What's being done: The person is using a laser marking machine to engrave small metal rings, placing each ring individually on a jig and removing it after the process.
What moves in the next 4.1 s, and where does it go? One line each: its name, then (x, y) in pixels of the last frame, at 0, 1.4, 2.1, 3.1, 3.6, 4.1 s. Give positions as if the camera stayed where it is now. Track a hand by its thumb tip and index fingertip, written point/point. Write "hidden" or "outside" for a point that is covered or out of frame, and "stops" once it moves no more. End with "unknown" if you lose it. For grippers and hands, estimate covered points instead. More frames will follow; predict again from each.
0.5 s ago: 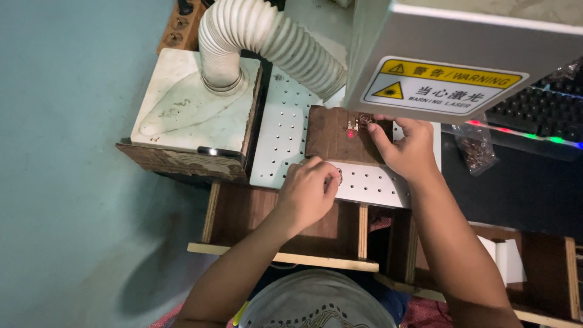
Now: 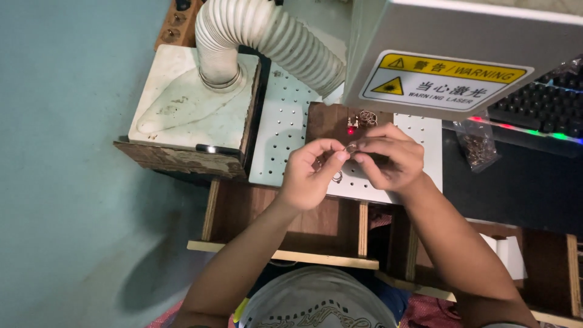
small metal ring: (351, 149) (353, 129) stops
left hand: (343, 153)/(344, 151) (345, 134)/(345, 129) (344, 129)/(345, 127) (322, 160)/(309, 123) stops
right hand: (354, 153)/(356, 148) (364, 131)/(360, 129) (361, 129)/(357, 126) (372, 166)/(384, 129) stops

